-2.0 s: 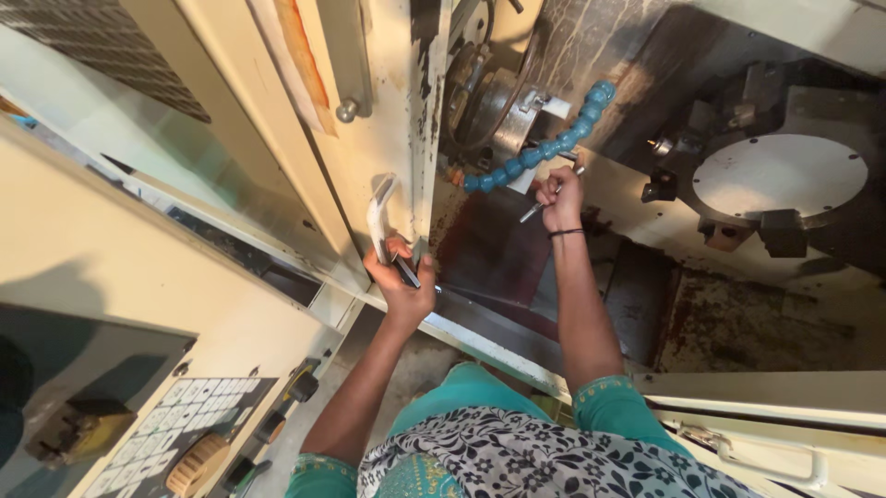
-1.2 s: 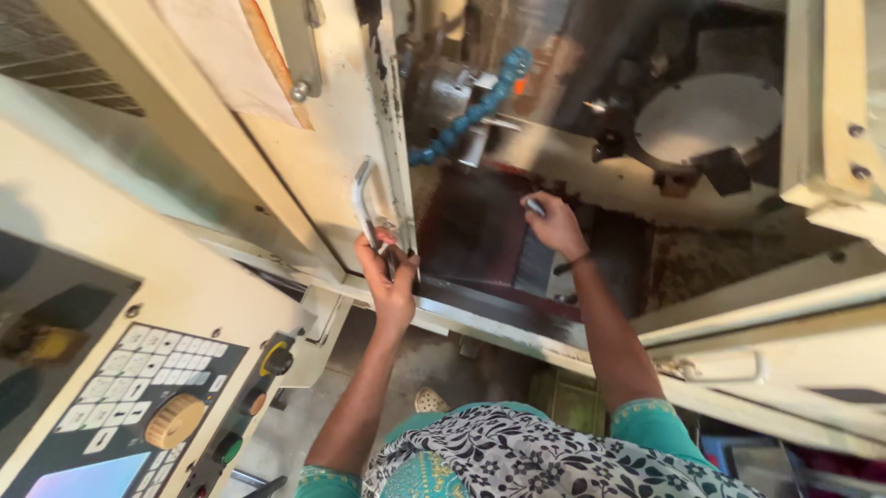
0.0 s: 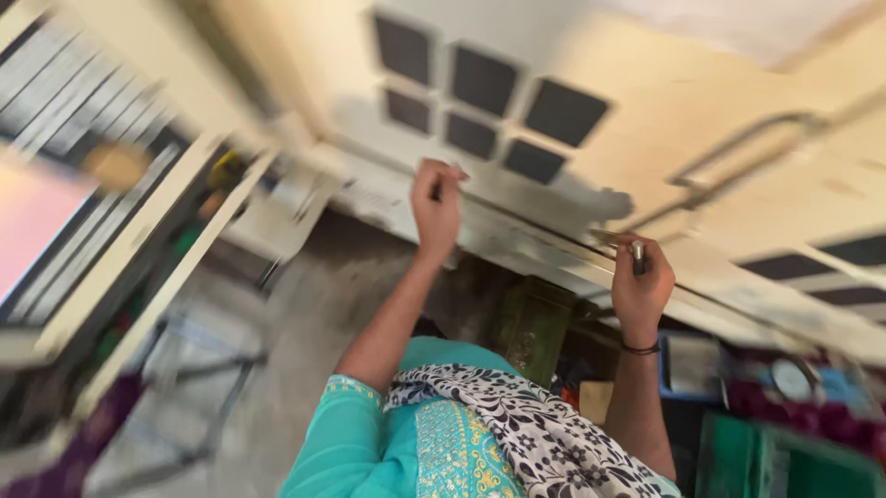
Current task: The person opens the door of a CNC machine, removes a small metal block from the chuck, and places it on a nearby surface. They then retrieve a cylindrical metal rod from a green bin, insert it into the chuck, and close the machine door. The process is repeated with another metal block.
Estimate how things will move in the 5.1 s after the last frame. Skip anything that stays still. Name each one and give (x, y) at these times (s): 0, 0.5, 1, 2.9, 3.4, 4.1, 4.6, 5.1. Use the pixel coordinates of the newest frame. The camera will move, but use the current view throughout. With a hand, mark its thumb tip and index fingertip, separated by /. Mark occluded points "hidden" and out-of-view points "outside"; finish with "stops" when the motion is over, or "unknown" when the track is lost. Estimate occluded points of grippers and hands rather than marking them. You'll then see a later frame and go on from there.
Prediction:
cylindrical metal rod: (638, 256) (248, 229) (389, 164) hidden (509, 272) (491, 321) (468, 319) (472, 330)
flat slotted metal gauge blocks: (438, 190) (266, 296) (339, 264) (427, 346) (433, 343) (450, 336) (447, 335) (456, 342)
left hand: (453, 169)/(456, 180) (225, 269)/(232, 269) (314, 223)/(320, 222) (398, 311)/(443, 297) (402, 302)/(443, 306) (439, 297)/(461, 318) (445, 303)/(456, 322) (451, 304)/(465, 325)
right hand: (624, 246)/(623, 240) (254, 234)/(192, 200) (380, 166)/(366, 132) (507, 268)/(511, 267) (505, 281)/(507, 265) (488, 332)/(493, 315) (474, 325)/(478, 313) (478, 331)/(479, 330)

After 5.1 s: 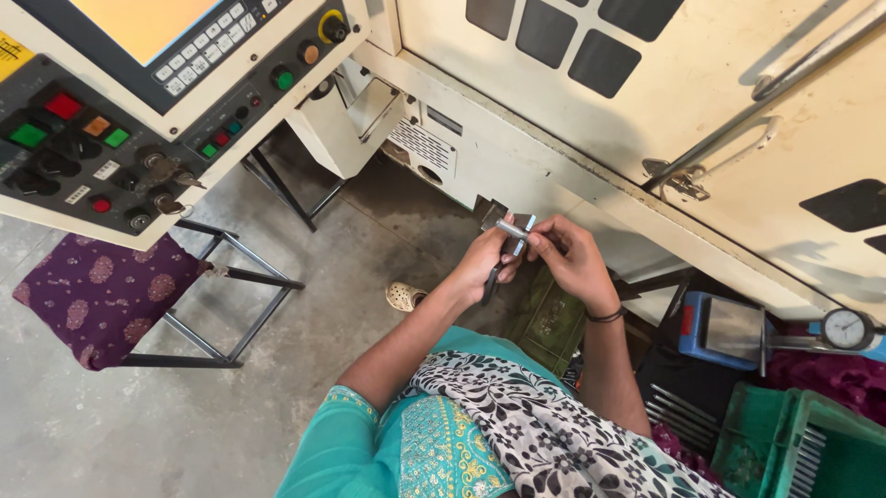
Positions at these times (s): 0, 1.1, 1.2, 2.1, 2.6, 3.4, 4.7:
cylindrical metal rod: (526, 237) (526, 238) (525, 234) (507, 230) (507, 234) (552, 216) (521, 242)
flat slotted metal gauge blocks: (507, 255) (511, 233) (512, 224) (472, 195) (483, 203) (514, 229) (506, 250)
left hand: (507, 217)/(518, 240) (510, 208)/(518, 233) (510, 204)/(518, 229) (450, 182)/(469, 195) (463, 197)/(481, 203) (467, 198)/(481, 213) (502, 236)/(512, 233)
right hand: (532, 238)/(532, 239) (514, 252)/(529, 263) (513, 250)/(529, 261) (489, 248)/(509, 245) (498, 236)/(502, 230) (535, 217)/(534, 223) (529, 251)/(538, 240)

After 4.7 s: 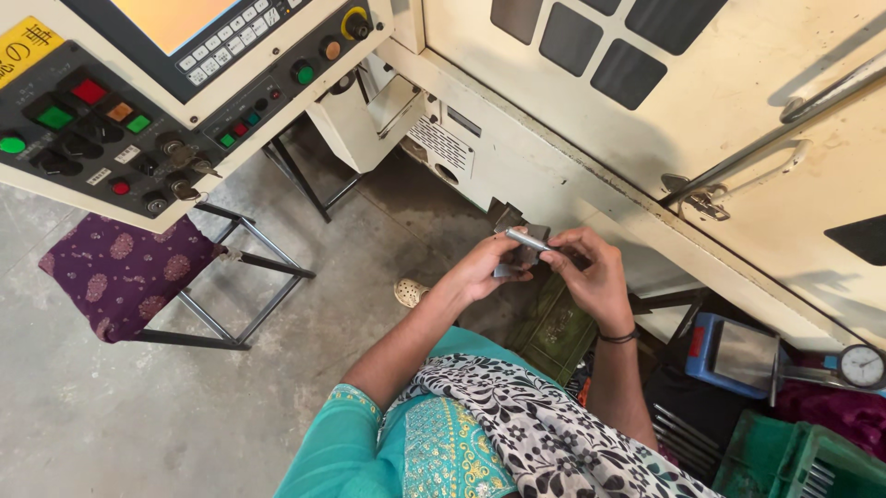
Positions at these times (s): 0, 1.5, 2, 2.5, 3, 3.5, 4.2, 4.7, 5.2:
cylindrical metal rod: (537, 245) (512, 220) (562, 263) (636, 346) (640, 427) outside outside hidden hidden
flat slotted metal gauge blocks: (521, 252) (511, 228) (565, 267) (639, 345) (645, 420) (637, 416) (624, 389) (622, 384) (649, 404)
left hand: (518, 238)/(528, 234) (509, 215)/(516, 221) (567, 249)/(565, 264) (648, 328)/(635, 343) (669, 407)/(647, 416) (673, 408)/(658, 421) (657, 375)/(645, 398) (660, 379)/(644, 392) (689, 387)/(672, 401)
right hand: (545, 254)/(554, 244) (526, 224)/(532, 236) (577, 273)/(571, 281) (645, 357)/(646, 372) (629, 429)/(635, 434) outside outside outside (703, 479)/(722, 478)

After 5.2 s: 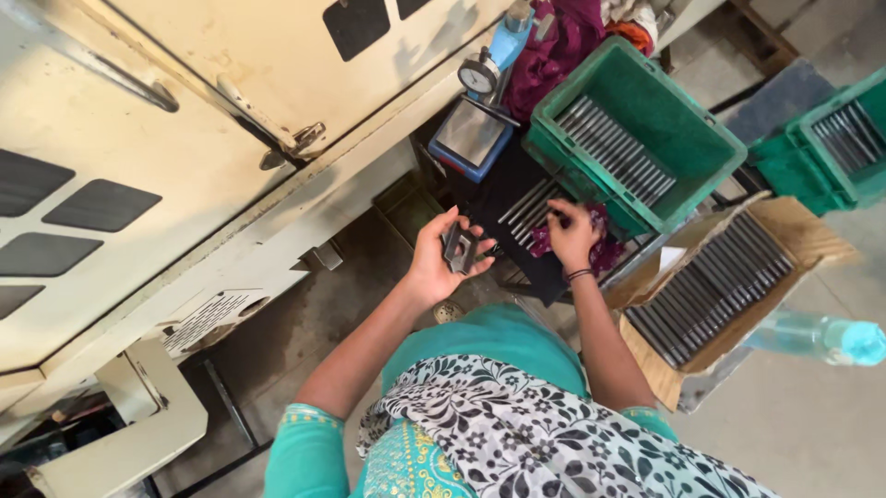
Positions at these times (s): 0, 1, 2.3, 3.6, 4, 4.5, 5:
cylindrical metal rod: hidden hidden hidden (485, 196) (297, 297) (248, 391) (248, 353)
flat slotted metal gauge blocks: (460, 248) (460, 252) (460, 270) (364, 313) (307, 384) (271, 459) (248, 438)
purple rag with white pattern: (581, 238) (586, 239) (576, 233) (493, 309) stops
left hand: (453, 207)/(461, 227) (458, 216)/(463, 234) (457, 237)/(459, 253) (336, 298)/(356, 277) (271, 382)/(288, 357) (242, 468)/(241, 440) (213, 451)/(219, 427)
right hand: (545, 205)/(547, 189) (563, 212)/(565, 224) (554, 226)/(551, 223) (476, 172)/(466, 182) (309, 271)/(306, 291) (224, 364)/(245, 393) (229, 335)/(237, 360)

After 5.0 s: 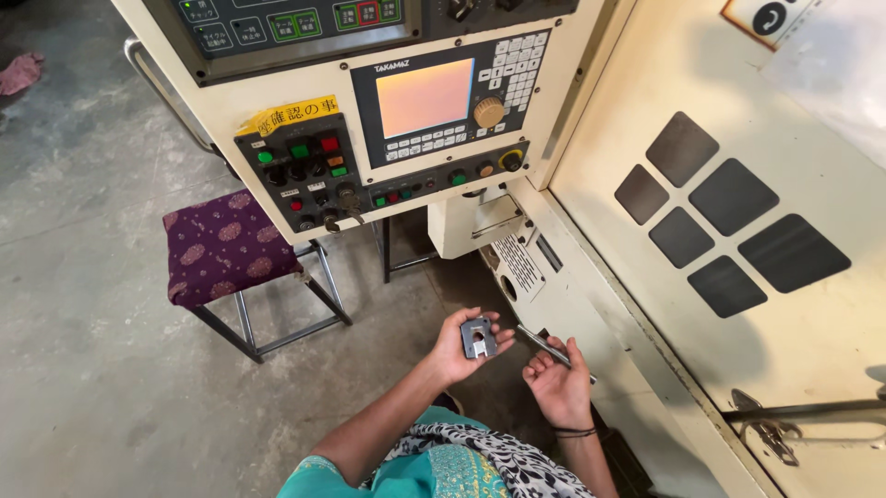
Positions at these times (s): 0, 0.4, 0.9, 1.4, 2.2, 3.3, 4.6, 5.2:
cylindrical metal rod: (554, 353) (565, 393) (585, 441) (596, 445) (567, 400) (577, 433) (580, 426) (574, 419)
flat slotted metal gauge blocks: (478, 338) (491, 370) (519, 405) (530, 415) (497, 380) (510, 412) (511, 400) (502, 389)
left hand: (476, 310)/(494, 318) (491, 338)/(507, 352) (522, 370)/(534, 387) (540, 396)/(544, 396) (501, 350)/(515, 366) (515, 386)/(529, 394) (515, 375)/(529, 384) (505, 363)/(521, 375)
right hand: (572, 340)/(551, 344) (586, 384)/(563, 382) (611, 438)/(584, 429) (624, 447)/(598, 436) (591, 394)/(565, 389) (603, 427)/(577, 421) (605, 422)/(579, 415) (596, 414)/(572, 407)

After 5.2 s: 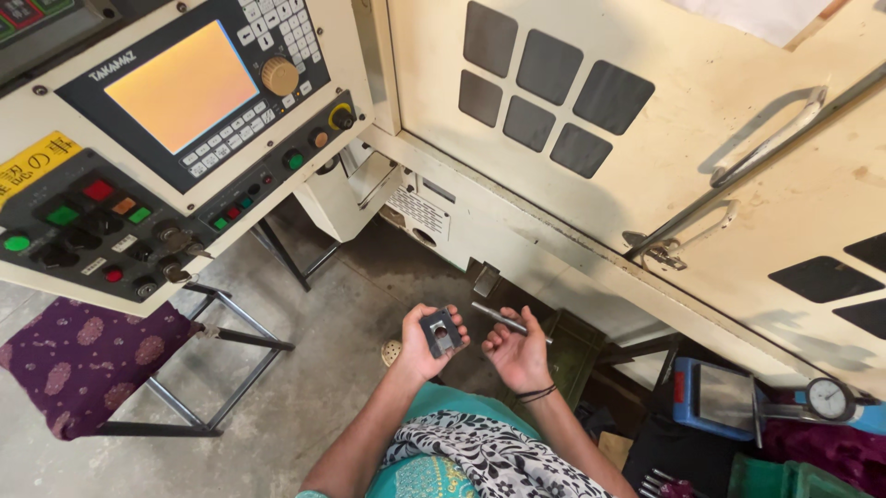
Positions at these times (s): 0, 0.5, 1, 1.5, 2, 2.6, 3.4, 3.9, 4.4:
cream sliding machine door: (588, 76) (588, 76) (588, 76) (588, 76) (588, 76) (588, 76) (588, 76) (588, 76) (575, 63)
cylindrical metal rod: (511, 322) (501, 322) (507, 330) (509, 333) (535, 329) (588, 269) (608, 233) (641, 273) (649, 298)
flat slotted metal gauge blocks: (440, 332) (435, 329) (441, 340) (443, 338) (461, 331) (506, 257) (529, 223) (615, 198) (696, 222)
left hand: (432, 308)/(451, 310) (426, 306)/(445, 308) (434, 315)/(454, 319) (433, 310)/(453, 317) (454, 298)/(471, 309) (508, 236)/(516, 238) (541, 206)/(555, 207) (620, 211)/(660, 188) (690, 235)/(737, 219)
right hand: (526, 308)/(505, 313) (515, 307)/(495, 313) (522, 315)/(502, 320) (524, 318)/(503, 323) (555, 315)/(534, 319) (616, 265)/(593, 264) (643, 238)/(614, 232) (672, 283)/(648, 271) (674, 302)/(652, 286)

